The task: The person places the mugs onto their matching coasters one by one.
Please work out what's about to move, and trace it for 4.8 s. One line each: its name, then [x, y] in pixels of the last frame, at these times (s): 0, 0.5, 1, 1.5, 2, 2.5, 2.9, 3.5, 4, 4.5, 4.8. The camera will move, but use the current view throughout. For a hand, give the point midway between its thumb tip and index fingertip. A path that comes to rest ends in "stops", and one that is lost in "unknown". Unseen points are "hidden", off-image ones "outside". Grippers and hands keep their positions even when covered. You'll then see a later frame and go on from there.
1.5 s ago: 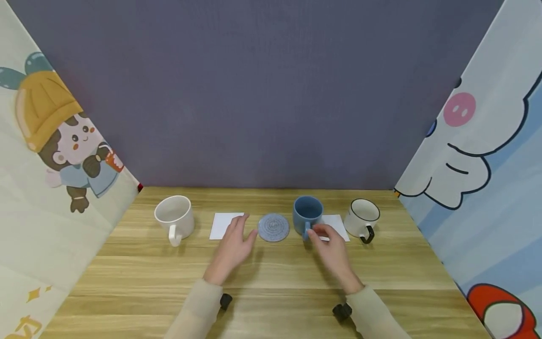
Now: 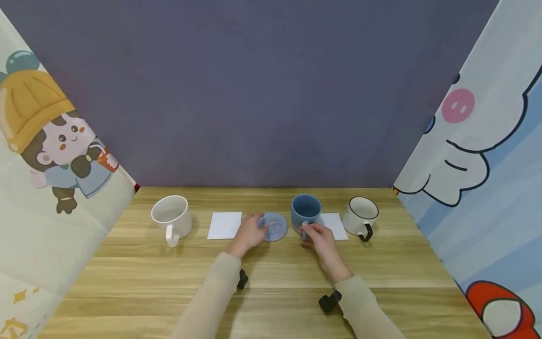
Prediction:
blue mug: [306, 213] [306, 213] [307, 213] [306, 212] [304, 206] [299, 202] [292, 201] [287, 202] [282, 207] [278, 210] [278, 210]
right hand: [304, 229] [304, 228] [306, 227] [308, 228] [306, 224] [300, 221] [294, 220] [288, 221] [283, 225] [278, 227] [277, 228]

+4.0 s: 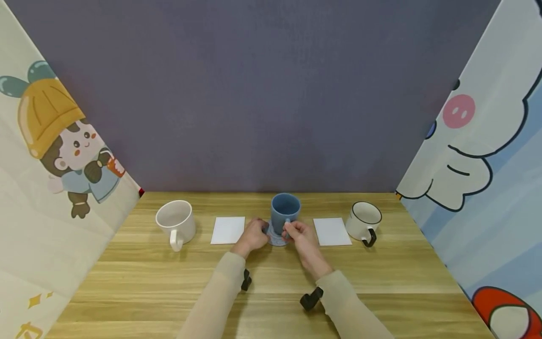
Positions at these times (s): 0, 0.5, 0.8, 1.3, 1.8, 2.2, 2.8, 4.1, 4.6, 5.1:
left hand: [269, 234] [271, 234] [271, 235] [268, 238] [269, 236] [270, 236] [274, 233] [273, 234] [269, 228] [265, 208]
right hand: [287, 229] [282, 231] [281, 231] [287, 233] [303, 233] [325, 230] [360, 220] [372, 227] stops

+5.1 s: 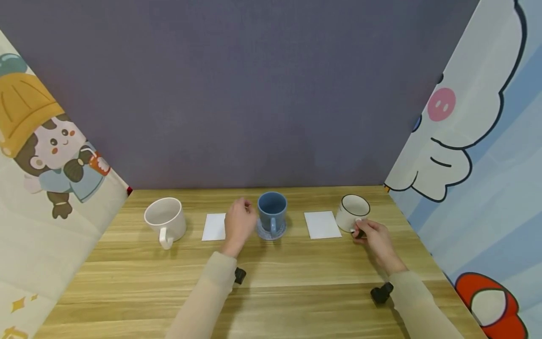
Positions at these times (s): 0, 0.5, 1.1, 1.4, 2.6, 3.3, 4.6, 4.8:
left hand: [253, 207] [271, 193] [298, 189] [309, 189] [323, 218] [315, 232] stops

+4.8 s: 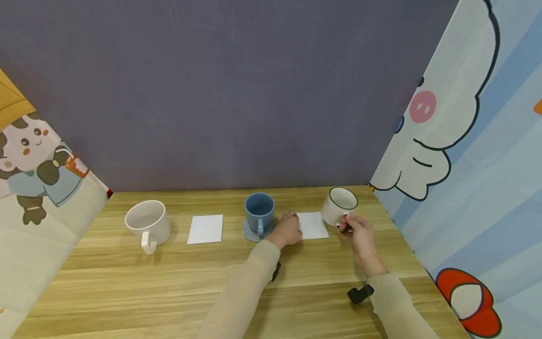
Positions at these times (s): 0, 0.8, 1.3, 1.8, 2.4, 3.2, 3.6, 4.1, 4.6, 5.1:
white mug with black rim and handle: [340, 206] [325, 208] [319, 210] [314, 213] stops
left hand: [302, 228] [302, 228] [301, 229] [302, 229] [299, 232] [299, 241] [288, 246] [262, 244] [213, 223] [171, 222]
right hand: [348, 218] [332, 220] [325, 222] [319, 225] stops

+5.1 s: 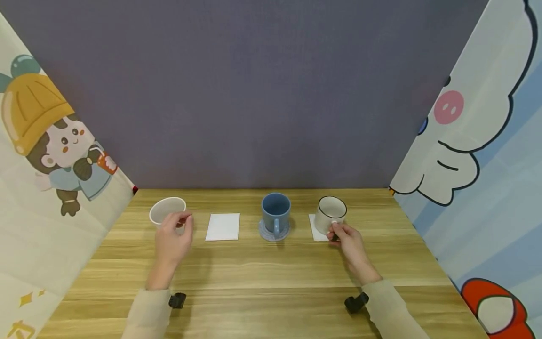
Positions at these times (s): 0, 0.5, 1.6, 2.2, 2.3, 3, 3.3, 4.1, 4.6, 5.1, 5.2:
left hand: [190, 218] [168, 228] [171, 232] stops
right hand: [335, 227] [334, 228] [338, 232] [325, 218] [320, 216] [283, 207] [270, 203] [250, 198] [235, 201] [233, 211] [234, 213]

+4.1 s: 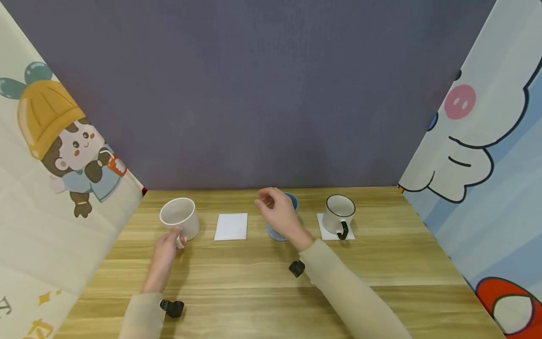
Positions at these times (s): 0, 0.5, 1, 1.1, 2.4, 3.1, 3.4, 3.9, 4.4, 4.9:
large plain white mug: [180, 218] [179, 219] [179, 219] [180, 219] [180, 219] [182, 218] [186, 218] [189, 210] [189, 212] [201, 211]
left hand: [181, 235] [180, 235] [180, 235] [180, 235] [180, 236] [182, 234] [185, 233] [189, 226] [189, 231] [200, 229]
right hand: [258, 198] [243, 201] [241, 211] [242, 213] [242, 229] [242, 230] [242, 229] [243, 229] [235, 236] [236, 235]

